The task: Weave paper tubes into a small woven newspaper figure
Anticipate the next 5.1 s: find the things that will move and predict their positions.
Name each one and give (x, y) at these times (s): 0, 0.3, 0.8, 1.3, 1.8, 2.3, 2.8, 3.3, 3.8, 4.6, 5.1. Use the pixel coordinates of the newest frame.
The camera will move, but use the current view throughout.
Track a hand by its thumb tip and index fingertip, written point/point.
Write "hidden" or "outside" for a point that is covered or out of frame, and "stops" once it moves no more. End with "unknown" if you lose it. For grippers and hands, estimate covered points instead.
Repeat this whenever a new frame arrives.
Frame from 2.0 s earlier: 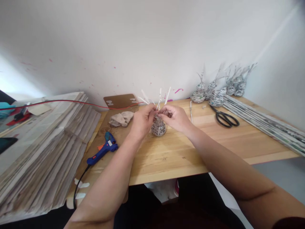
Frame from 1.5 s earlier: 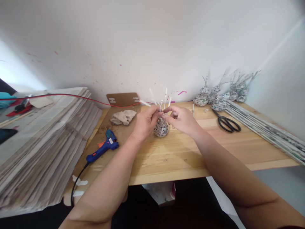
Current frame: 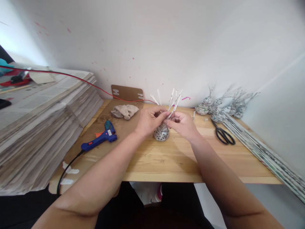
left hand: (169, 113)/(168, 114) (166, 104)/(166, 108) (168, 117)/(166, 115) (165, 113)/(166, 110) (165, 115)/(162, 116) (165, 115)/(163, 111) (162, 117)/(163, 114) (162, 123)/(163, 120) (165, 131)/(165, 127) (86, 142)/(84, 139) (90, 145)/(88, 145)
right hand: (163, 122)/(166, 123) (163, 120)/(166, 123) (169, 116)/(170, 117) (168, 115)/(169, 116) (166, 117)/(167, 118) (167, 117)/(166, 120) (166, 118)/(164, 119) (165, 118)/(163, 120) (164, 117)/(164, 120) (163, 119)/(163, 121) (163, 120)/(161, 120)

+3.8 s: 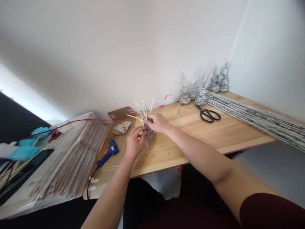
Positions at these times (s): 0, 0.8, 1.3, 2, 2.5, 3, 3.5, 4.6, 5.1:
blue hot glue gun: (109, 153) (109, 153) (109, 153) (107, 148) (117, 138) (125, 141) (127, 143) (129, 144) (130, 144)
left hand: (146, 132)/(147, 129) (95, 159)/(96, 157) (99, 160)/(100, 161) (107, 152)/(105, 146) (123, 142)/(125, 140) (132, 145)/(129, 143) (133, 146)/(130, 146) (134, 147)/(130, 151) (135, 148)/(128, 154)
right hand: (144, 122)/(145, 124) (143, 124)/(144, 125) (142, 125)/(142, 125) (142, 125)/(143, 127) (142, 127)/(143, 129) stops

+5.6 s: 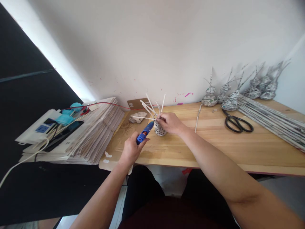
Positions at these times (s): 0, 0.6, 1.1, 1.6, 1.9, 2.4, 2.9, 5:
blue hot glue gun: (144, 134) (141, 133) (140, 133) (140, 133) (142, 134) (141, 134) (141, 134) (130, 135)
single rolled paper tube: (198, 118) (198, 118) (198, 118) (198, 118) (198, 118) (198, 118) (198, 118) (193, 123)
left hand: (147, 138)/(139, 142) (144, 137)/(137, 141) (145, 139)/(141, 138) (145, 138)/(142, 136) (146, 139)/(142, 138) (145, 139)/(141, 139) (145, 138)/(141, 139) (204, 115)/(200, 114)

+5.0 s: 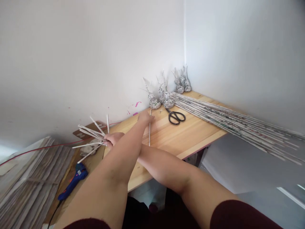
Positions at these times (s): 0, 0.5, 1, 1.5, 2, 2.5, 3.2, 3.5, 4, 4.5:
single rolled paper tube: (150, 128) (144, 115) (100, 153) (51, 160) (71, 153) (68, 157) (56, 164) (52, 180) (68, 163) (76, 159)
left hand: (154, 118)/(151, 118) (149, 98)/(150, 100) (45, 119)/(77, 114) (6, 163)/(20, 153) (41, 159)/(61, 150) (54, 168)/(61, 158) (56, 164)/(65, 158) (78, 157)/(83, 153) (95, 150)/(97, 148) (97, 146)/(99, 145)

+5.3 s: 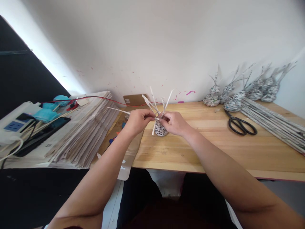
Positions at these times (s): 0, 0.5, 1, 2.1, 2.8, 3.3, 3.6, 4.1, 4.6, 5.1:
single rolled paper tube: (130, 113) (129, 110) (128, 111) (133, 110) (139, 111) (132, 118) (132, 117) (132, 116) (135, 115) (139, 109)
right hand: (159, 121)/(158, 121) (159, 121)/(158, 121) (160, 120)/(159, 120) (160, 119)/(158, 119) (160, 120)/(158, 121) (158, 119)/(157, 119) (159, 120)/(158, 119) (158, 121)/(159, 121) (161, 118)/(160, 114) (159, 119)/(162, 118)

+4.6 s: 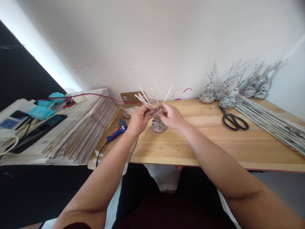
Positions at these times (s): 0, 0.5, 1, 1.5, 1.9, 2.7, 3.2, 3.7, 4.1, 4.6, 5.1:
small woven newspaper figure with spokes: (159, 123) (160, 123) (160, 124) (160, 123) (161, 124) (161, 125) (159, 120) (161, 121) (158, 120) (156, 119) (153, 118)
single rolled paper tube: (132, 111) (135, 106) (131, 113) (135, 109) (136, 108) (132, 109) (119, 119) (112, 128) (115, 109) (115, 104) (113, 108)
left hand: (152, 112)/(153, 112) (153, 112)/(154, 111) (153, 112)/(152, 109) (156, 114)/(154, 113) (156, 113)/(153, 111) (159, 113)/(153, 109) (153, 126)/(154, 121) (158, 114)/(158, 112) (155, 109)/(157, 108) (154, 109)/(156, 109) (151, 107)/(153, 108)
right hand: (158, 115)/(156, 111) (156, 116)/(158, 114) (157, 114)/(157, 114) (157, 111)/(158, 116) (157, 112)/(158, 114) (159, 110)/(159, 112) (162, 107)/(162, 107) (163, 106)/(163, 106) (164, 107)/(165, 101) (162, 105)/(163, 108) (165, 106)/(167, 111)

